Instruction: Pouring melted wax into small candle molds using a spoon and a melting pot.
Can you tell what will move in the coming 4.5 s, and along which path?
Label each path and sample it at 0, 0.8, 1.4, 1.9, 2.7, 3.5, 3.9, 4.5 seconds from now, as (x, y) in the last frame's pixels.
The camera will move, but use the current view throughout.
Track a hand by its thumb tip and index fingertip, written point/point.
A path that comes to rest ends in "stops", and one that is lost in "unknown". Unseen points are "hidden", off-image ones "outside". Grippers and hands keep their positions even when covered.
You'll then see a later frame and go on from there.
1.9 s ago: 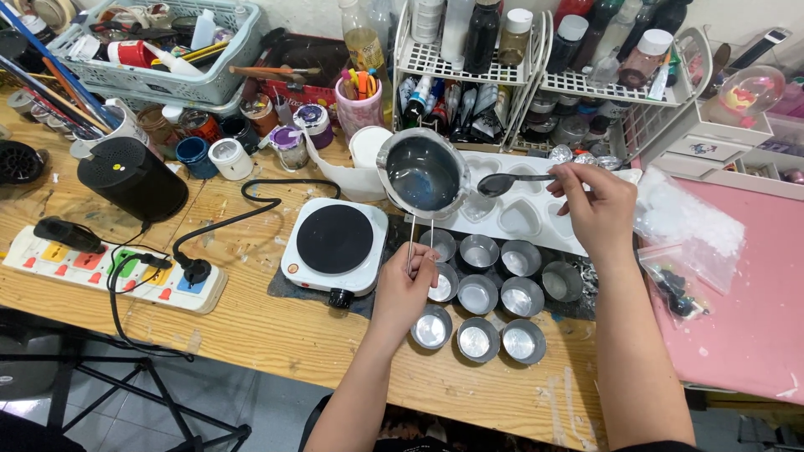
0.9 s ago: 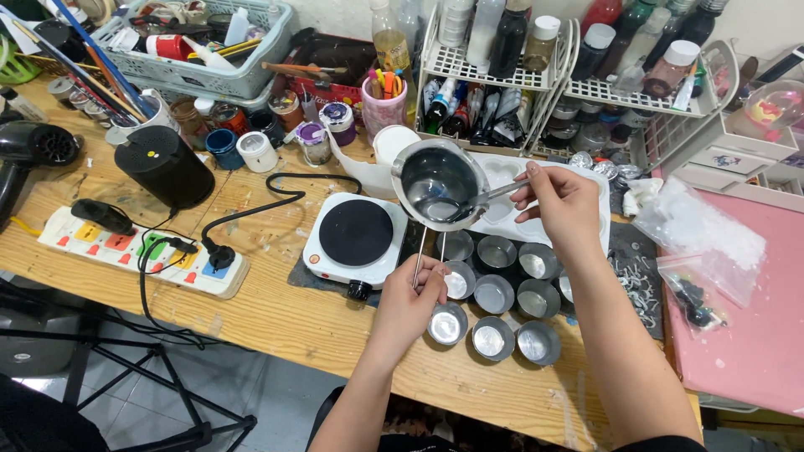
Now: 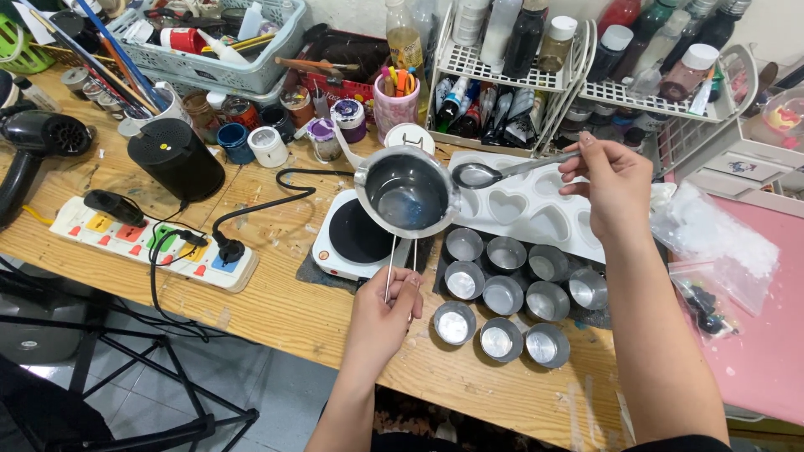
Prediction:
steel melting pot: (407, 192) (386, 193) (410, 193) (417, 194) (394, 186) (443, 177) (468, 173) (474, 171)
metal spoon: (515, 168) (500, 184) (460, 193) (476, 190) (512, 181) (516, 161) (510, 185) (523, 176)
left hand: (417, 278)/(423, 283) (397, 279)/(404, 286) (419, 282)/(423, 286) (425, 280)/(430, 285) (407, 273)/(412, 280) (449, 264)/(453, 270) (470, 261)/(473, 264) (478, 252)/(480, 258)
right hand: (586, 135)/(570, 149) (530, 171)/(523, 172) (493, 173)/(482, 177) (528, 155)/(514, 169) (552, 161)/(542, 168) (578, 152)/(566, 155) (558, 154)/(544, 167) (584, 142)/(569, 157)

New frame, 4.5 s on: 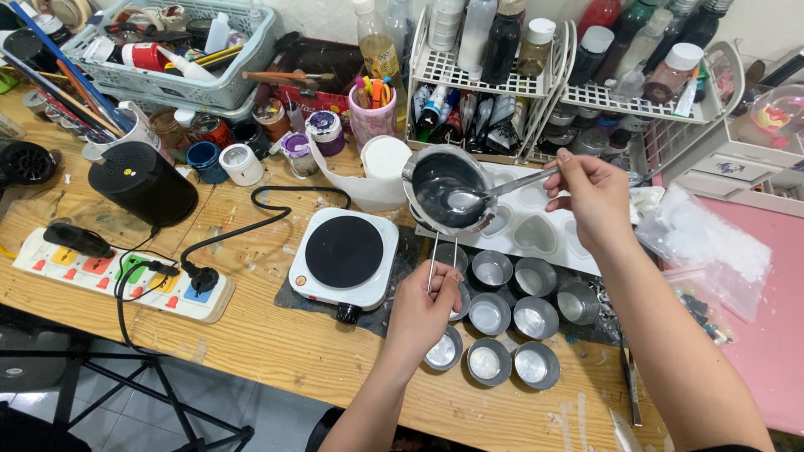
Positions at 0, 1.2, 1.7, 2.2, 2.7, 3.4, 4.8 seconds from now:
steel melting pot: (448, 190) (440, 189) (449, 187) (447, 187) (434, 189) (432, 187) (418, 185)
metal spoon: (502, 190) (534, 157) (496, 196) (505, 186) (549, 161) (521, 156) (505, 170)
left hand: (457, 276)/(460, 282) (452, 273)/(455, 279) (459, 275)/(461, 281) (456, 272)/(459, 279) (447, 273)/(452, 280) (446, 271)/(450, 278) (436, 270)/(441, 277)
right hand: (563, 153)/(549, 168) (604, 136)/(590, 142) (536, 164)/(523, 177) (558, 151)/(545, 166) (607, 131)/(592, 146) (596, 135)/(582, 136) (572, 141)/(555, 153)

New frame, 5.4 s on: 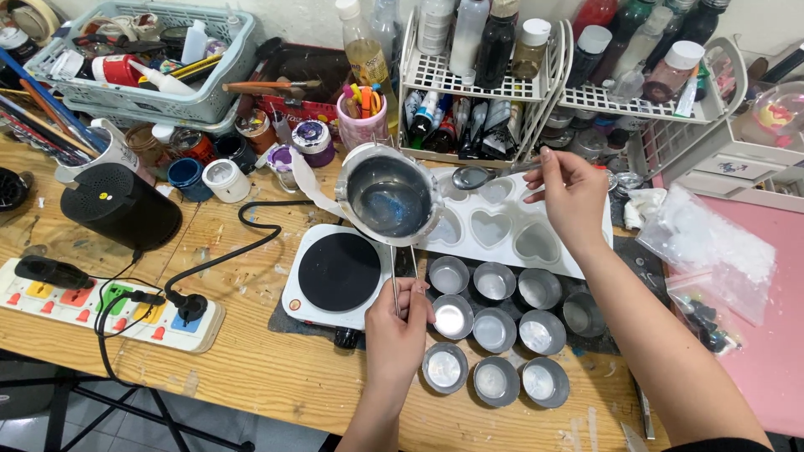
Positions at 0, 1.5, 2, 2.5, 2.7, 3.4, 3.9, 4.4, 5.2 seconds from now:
steel melting pot: (388, 195) (416, 201) (385, 193) (387, 194) (389, 194) (409, 194) (411, 197) (380, 194) (391, 198)
metal spoon: (507, 169) (482, 191) (509, 162) (498, 166) (497, 165) (459, 198) (467, 190) (496, 157) (483, 164)
left hand: (420, 286)/(426, 291) (436, 290)/(443, 297) (415, 281)/(423, 282) (417, 282)/(425, 284) (418, 282)/(425, 284) (433, 288)/(438, 294) (435, 288)/(440, 294) (415, 284)/(421, 288) (422, 288)/(426, 293)
right hand: (544, 154)/(533, 161) (542, 152)/(526, 168) (576, 130)/(558, 145) (529, 158)/(521, 158) (529, 164)/(520, 161) (500, 175)/(489, 182) (527, 151)/(510, 167) (566, 123)/(548, 139) (556, 152)/(543, 153)

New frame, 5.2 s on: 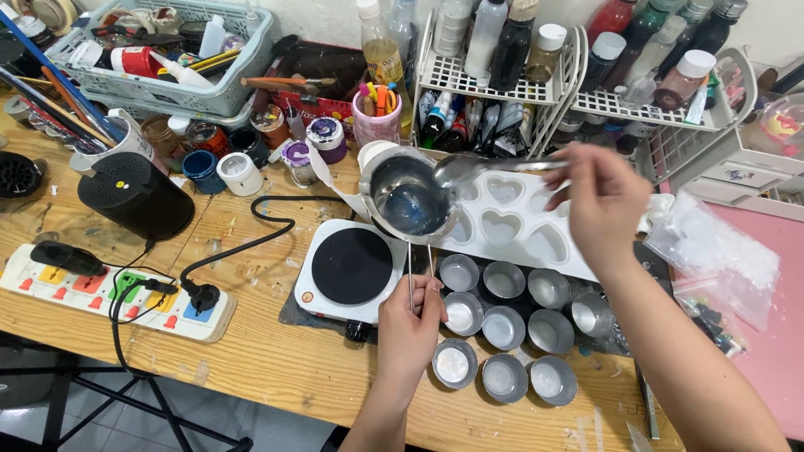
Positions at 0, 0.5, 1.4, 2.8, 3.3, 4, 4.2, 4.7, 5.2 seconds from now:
steel melting pot: (408, 195) (430, 201) (392, 212) (460, 227) (438, 223) (483, 233) (486, 234) (491, 234) (489, 227)
metal spoon: (500, 164) (486, 210) (516, 203) (537, 227) (565, 225) (536, 243) (536, 249) (570, 232) (627, 240)
left hand: (436, 284)/(439, 289) (449, 296)/(452, 302) (420, 305)/(424, 310) (474, 323)/(475, 327) (454, 316)/(456, 324) (488, 334)/(486, 339) (490, 337)/(489, 340) (494, 333)/(492, 338) (493, 328)/(494, 333)
right hand: (573, 154)/(560, 155) (524, 182)/(510, 195) (565, 184)/(552, 191) (612, 203)/(591, 212) (612, 218)/(600, 218) (583, 250)/(572, 243) (592, 235)/(574, 238) (654, 214)/(631, 220) (693, 241)/(677, 237)

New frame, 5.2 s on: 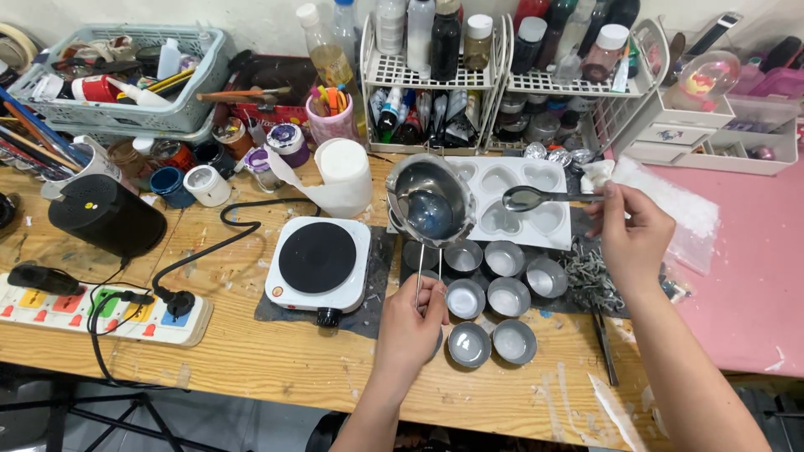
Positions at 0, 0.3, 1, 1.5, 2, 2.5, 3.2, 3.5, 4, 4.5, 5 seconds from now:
steel melting pot: (430, 198) (442, 202) (492, 200) (485, 197) (461, 193) (476, 194) (439, 192) (436, 191) (456, 191) (473, 190) (444, 188)
metal spoon: (557, 197) (559, 193) (533, 214) (596, 200) (597, 195) (516, 205) (542, 192) (548, 195) (526, 175) (514, 204) (543, 165)
left hand: (442, 289)/(444, 294) (455, 288)/(456, 294) (492, 289)/(490, 294) (488, 282)/(488, 287) (470, 277)/(471, 283) (474, 284)/(477, 286) (454, 273)/(456, 278) (450, 271)/(453, 277) (467, 273)/(468, 278) (477, 275)/(477, 281) (460, 269)/(462, 273)
right hand: (609, 189)/(599, 189) (612, 196)/(601, 197) (594, 188)/(576, 198) (673, 181)/(654, 191) (646, 194)/(637, 195) (556, 204)/(547, 204) (612, 168)/(592, 179) (599, 182)/(588, 185) (589, 176)/(576, 177) (561, 177)/(544, 188) (611, 142)/(592, 155)

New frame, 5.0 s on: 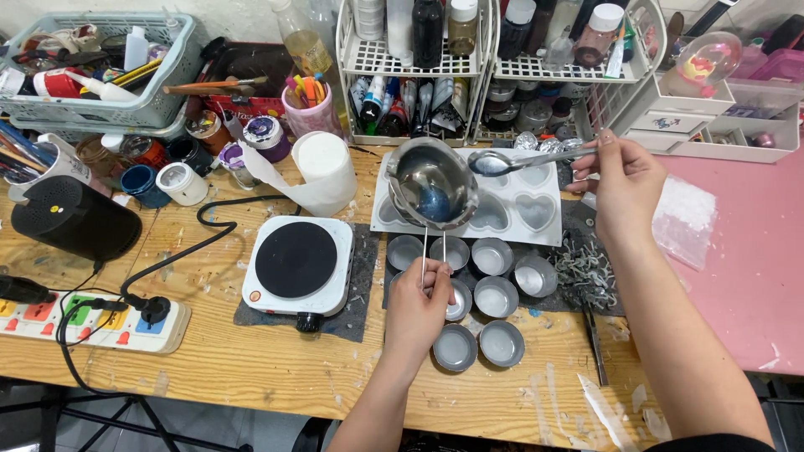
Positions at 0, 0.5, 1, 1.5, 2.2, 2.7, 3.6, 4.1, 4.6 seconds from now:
steel melting pot: (431, 185) (427, 186) (444, 197) (442, 220) (409, 227) (423, 231) (446, 252) (431, 251) (453, 262)
metal spoon: (535, 158) (528, 157) (492, 198) (491, 232) (552, 247) (563, 234) (542, 268) (548, 291) (513, 282)
left hand: (449, 270)/(450, 274) (445, 271)/(448, 277) (450, 295)/(452, 299) (442, 325)/(444, 328) (420, 327)/(422, 332) (428, 337)/(431, 336) (436, 357)/(433, 361) (425, 357)/(425, 359) (438, 370)/(436, 371)
right hand: (607, 133)/(587, 147) (559, 164)/(553, 161) (527, 208)/(522, 208) (562, 202)/(544, 213) (610, 245)/(596, 243) (652, 240)/(627, 239) (626, 253)/(604, 259) (608, 299)/(594, 296) (558, 306)/(553, 304)

